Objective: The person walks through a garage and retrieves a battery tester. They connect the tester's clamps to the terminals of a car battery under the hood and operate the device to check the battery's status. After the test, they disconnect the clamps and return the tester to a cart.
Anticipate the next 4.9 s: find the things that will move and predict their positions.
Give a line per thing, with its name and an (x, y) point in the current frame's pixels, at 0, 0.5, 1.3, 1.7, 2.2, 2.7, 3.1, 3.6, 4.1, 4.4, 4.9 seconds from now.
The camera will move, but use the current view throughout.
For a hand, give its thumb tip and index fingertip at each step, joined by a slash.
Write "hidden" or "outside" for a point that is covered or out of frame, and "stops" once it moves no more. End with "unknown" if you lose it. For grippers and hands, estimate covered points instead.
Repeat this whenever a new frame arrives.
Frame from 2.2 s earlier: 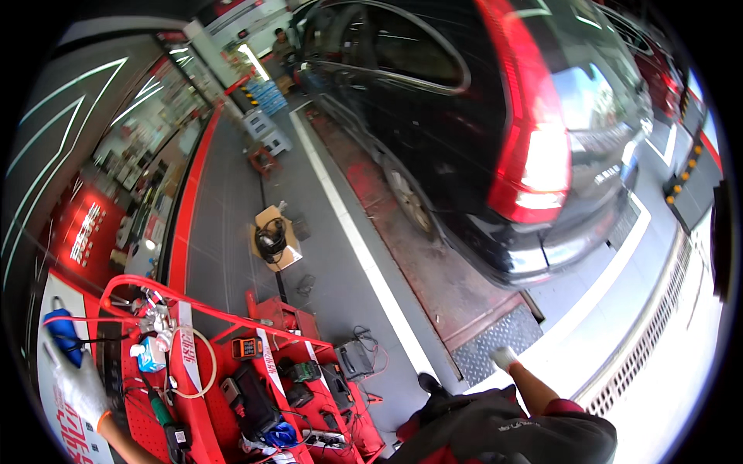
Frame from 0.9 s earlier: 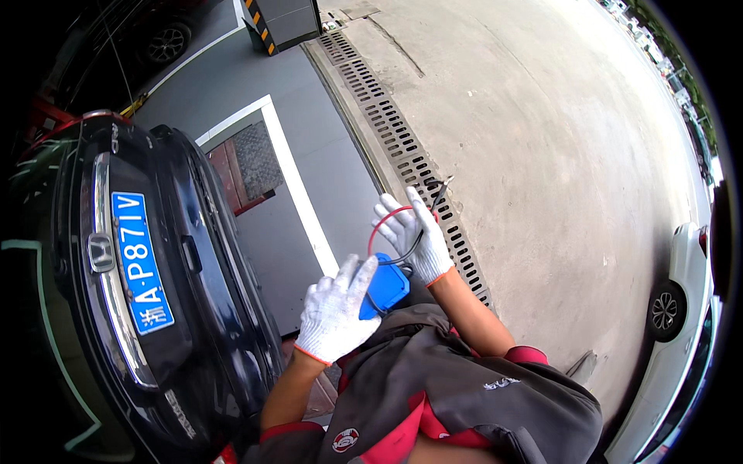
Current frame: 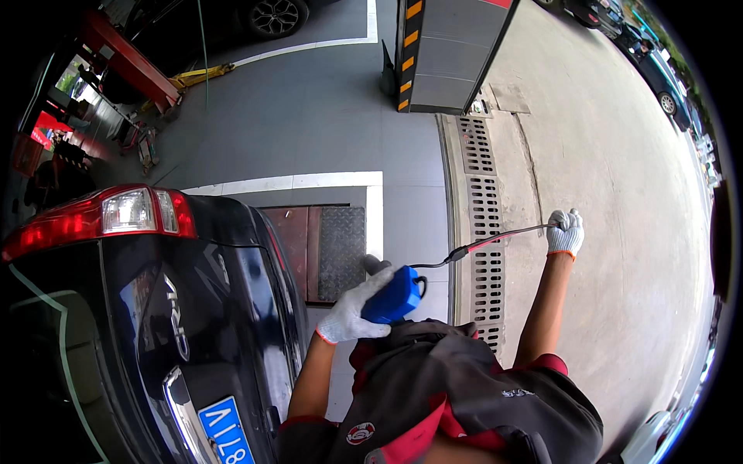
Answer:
blue battery tester: (392, 296) (251, 132) (159, 134) (132, 148) (111, 170) (89, 199) (84, 200) (79, 167) (75, 166) (75, 159) (73, 140)
red tester clamp: (560, 223) (477, 98) (189, 103) (168, 115) (139, 121) (141, 104) (115, 133) (109, 134) (105, 135) (109, 132) (106, 123)
black tester clamp: (562, 220) (469, 85) (167, 87) (146, 110) hidden hidden hidden hidden (93, 139) (99, 136) (95, 119)
left hand: (386, 329)/(387, 267) (262, 141)/(238, 130) (162, 131)/(163, 131) (133, 144)/(134, 145) (111, 166)/(113, 167) (90, 194)/(89, 199) (85, 197)/(85, 199) (78, 168)/(79, 168) (73, 166)/(76, 169) (73, 159)/(76, 162) (72, 139)/(73, 141)
right hand: (578, 210)/(576, 222) (479, 75)/(472, 75) (169, 84)/(170, 90) (150, 97)/(150, 99) (121, 122)/(121, 123) (126, 106)/(124, 108) (99, 139)/(101, 138) (122, 159)/(125, 156) (93, 140)/(94, 140) (99, 137)/(99, 137) (95, 121)/(97, 123)

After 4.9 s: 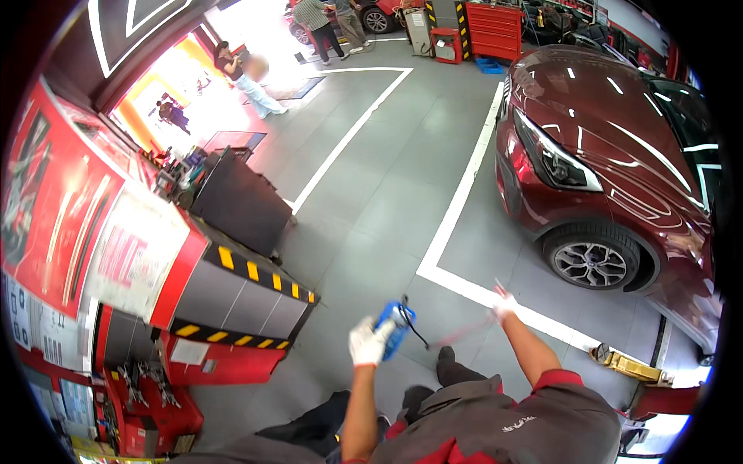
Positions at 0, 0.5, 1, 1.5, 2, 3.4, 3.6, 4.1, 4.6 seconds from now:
blue battery tester: (394, 328) (362, 239) (350, 105) (360, 131) (362, 64) (377, 30) (386, 19) (392, 11) (401, 15)
red tester clamp: (500, 291) (455, 203) (393, 83) (415, 97) (412, 64) (400, 15) (397, 12) (398, 10) (406, 13)
black tester clamp: (506, 279) (444, 151) (394, 80) hidden hidden (401, 15) (397, 12) (398, 10) (410, 6)
left hand: (391, 323)/(379, 322) (367, 253)/(359, 247) (351, 112)/(343, 109) (363, 131)/(358, 134) (360, 69)/(356, 68) (377, 31)/(375, 33) (385, 19)/(384, 21) (382, 10)/(382, 12) (376, 29)/(375, 31)
right hand: (498, 284)/(494, 286) (454, 209)/(457, 212) (393, 85)/(393, 85) (412, 94)/(412, 100) (409, 63)/(412, 67) (399, 15)/(401, 17) (396, 12)/(395, 14) (397, 10)/(395, 11) (405, 13)/(402, 13)

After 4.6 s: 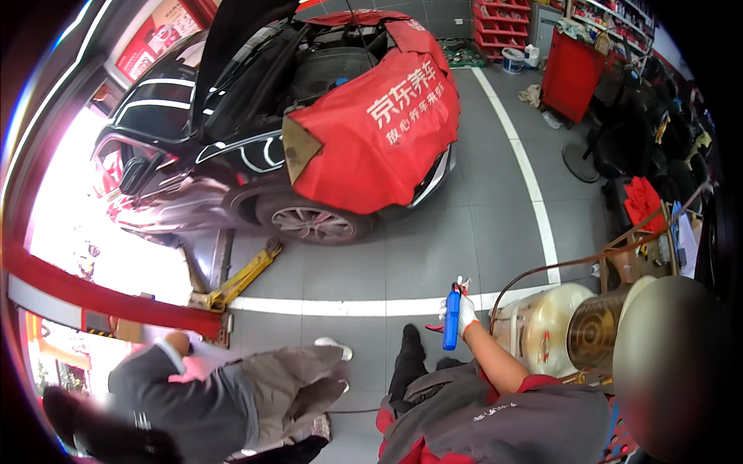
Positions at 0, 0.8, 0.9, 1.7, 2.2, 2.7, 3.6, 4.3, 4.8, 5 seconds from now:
blue battery tester: (452, 319) (492, 162) (493, 120) (446, 25) (403, 18) (395, 10) (386, 1) stops
red tester clamp: (462, 288) (514, 158) (511, 123) (532, 35) outside (372, 3) (380, 18) (383, 15) (382, 20) (386, 24)
black tester clamp: (507, 283) (512, 155) (511, 120) (530, 33) outside (370, 5) (379, 20) (380, 18) (374, 17) (373, 18)
left hand: (388, 434)/(386, 437) (466, 167)/(463, 169) (492, 143)/(485, 134) (442, 35)/(441, 38) (400, 29)/(397, 34) (398, 21)/(390, 21) (383, 14)/(377, 19) (384, 12)/(376, 19) (380, 17)/(376, 24) (380, 22)/(378, 29)
right hand: (458, 289)/(449, 298) (509, 156)/(499, 158) (505, 122)/(500, 126) (527, 34)/(525, 37) outside (374, 4)/(374, 6) (388, 18)/(383, 20) (386, 16)/(375, 19) (377, 15)/(372, 18) (377, 17)/(373, 19)

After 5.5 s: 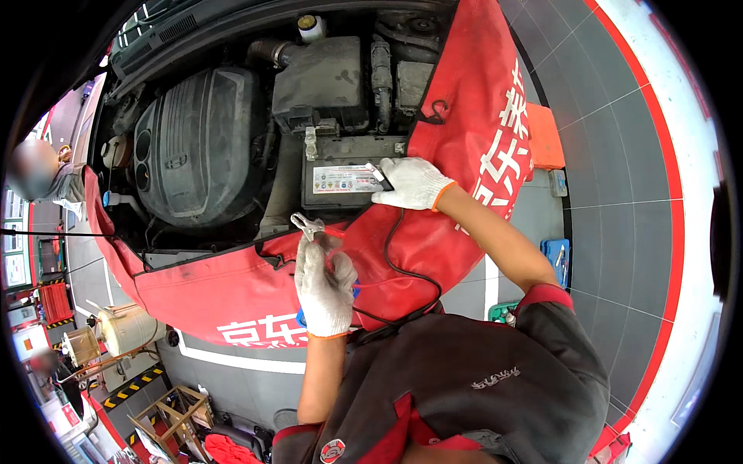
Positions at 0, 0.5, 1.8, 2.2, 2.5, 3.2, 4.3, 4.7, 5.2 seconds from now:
red tester clamp: (316, 229) (323, 213) (353, 225) (357, 225) (354, 229) (295, 192) (295, 167) (294, 160) (300, 154)
black tester clamp: (380, 176) (408, 131) (410, 146) stops
left hand: (309, 244)/(322, 234) (323, 229)/(335, 211) (368, 240)/(353, 225) (369, 241)/(354, 224) (365, 245)/(349, 227) (302, 198)/(295, 201) (310, 165)/(294, 164) (307, 162)/(293, 164) (306, 160)/(290, 164)
right hand: (378, 199)/(394, 175) (413, 149)/(422, 131) (429, 159)/(432, 140) (433, 142)/(431, 136) (427, 137)/(424, 136) (414, 146)/(427, 131) (448, 166)/(451, 155) stops

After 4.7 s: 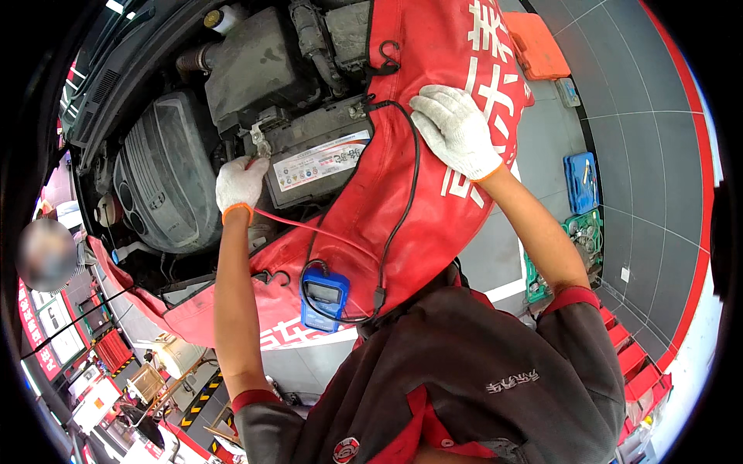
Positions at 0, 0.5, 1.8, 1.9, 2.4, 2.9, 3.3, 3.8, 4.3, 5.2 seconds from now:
red tester clamp: (252, 162) (256, 152) (253, 156) (251, 154) (262, 171) (260, 171) (260, 172) (262, 175) (264, 171) (268, 167)
left hand: (263, 161)/(254, 165) (263, 157)/(252, 166) (250, 168)/(256, 149) (250, 168)/(256, 149) (270, 169)/(256, 165) (270, 165)/(265, 167) (269, 169)/(265, 168) (271, 172)/(266, 171) (275, 170)/(265, 168) (275, 165)/(272, 182)
right hand: (418, 118)/(418, 102) (418, 118)/(418, 102) (416, 119)/(416, 102) (415, 117)/(416, 101) (417, 117)/(417, 100) (416, 117)/(415, 101) (416, 116)/(414, 101) (418, 115)/(418, 101) (419, 114)/(419, 100) (448, 97)/(447, 85)

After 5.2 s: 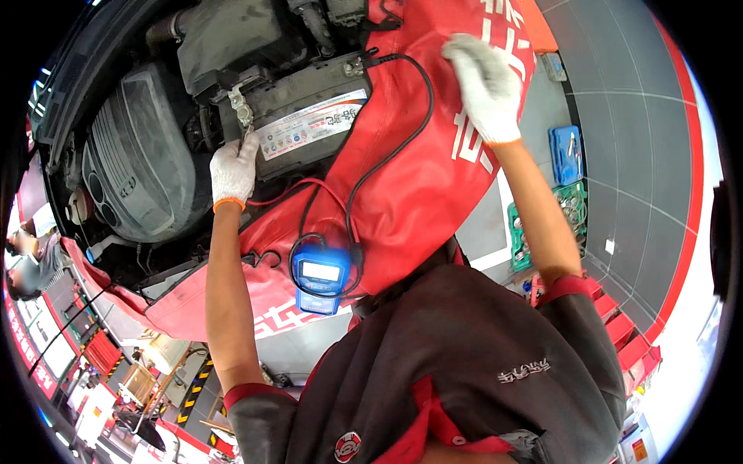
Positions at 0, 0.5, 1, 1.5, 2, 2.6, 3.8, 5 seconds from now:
red tester clamp: (246, 137) (239, 135) (242, 127) (266, 149) (264, 107) (263, 109) (255, 111) (254, 107)
left hand: (255, 134)/(251, 154) (240, 131)/(251, 156) (228, 126)/(256, 106) (260, 154)/(272, 135) (261, 99)/(284, 90) (251, 104)/(284, 91) (240, 105)/(274, 88) (311, 294)/(276, 267)
right hand: (460, 56)/(457, 44) (250, 155)/(262, 161) (244, 149)/(259, 145) (271, 177)/(275, 152) (267, 117)/(288, 116) (271, 109)/(282, 110) (250, 117)/(265, 118) (246, 116)/(262, 115)

